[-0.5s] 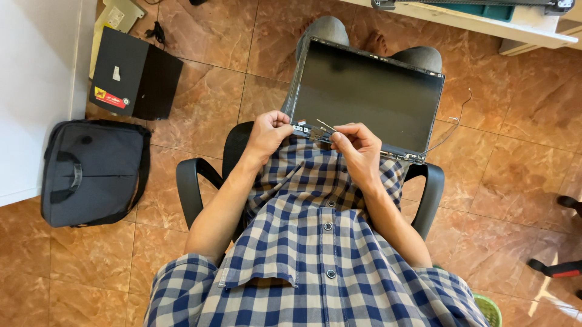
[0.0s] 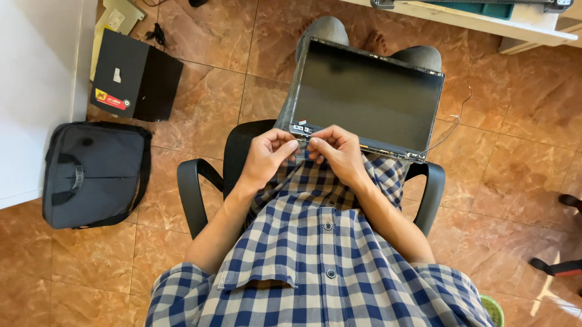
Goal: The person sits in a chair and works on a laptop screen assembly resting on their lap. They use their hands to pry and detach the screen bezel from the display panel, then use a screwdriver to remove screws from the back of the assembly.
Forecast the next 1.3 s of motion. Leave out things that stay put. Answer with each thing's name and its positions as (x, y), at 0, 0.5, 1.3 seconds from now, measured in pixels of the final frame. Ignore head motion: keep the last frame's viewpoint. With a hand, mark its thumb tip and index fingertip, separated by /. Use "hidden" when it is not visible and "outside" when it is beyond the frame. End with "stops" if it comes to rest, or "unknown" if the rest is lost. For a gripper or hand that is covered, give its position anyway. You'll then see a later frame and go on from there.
small thin metal screwdriver: (303, 138) (286, 137) (302, 137)
left hand: (294, 142)/(295, 140) (279, 135)/(280, 136) (297, 132)/(295, 135)
right hand: (313, 140)/(312, 135) (306, 128)/(295, 114) (331, 138)/(327, 130)

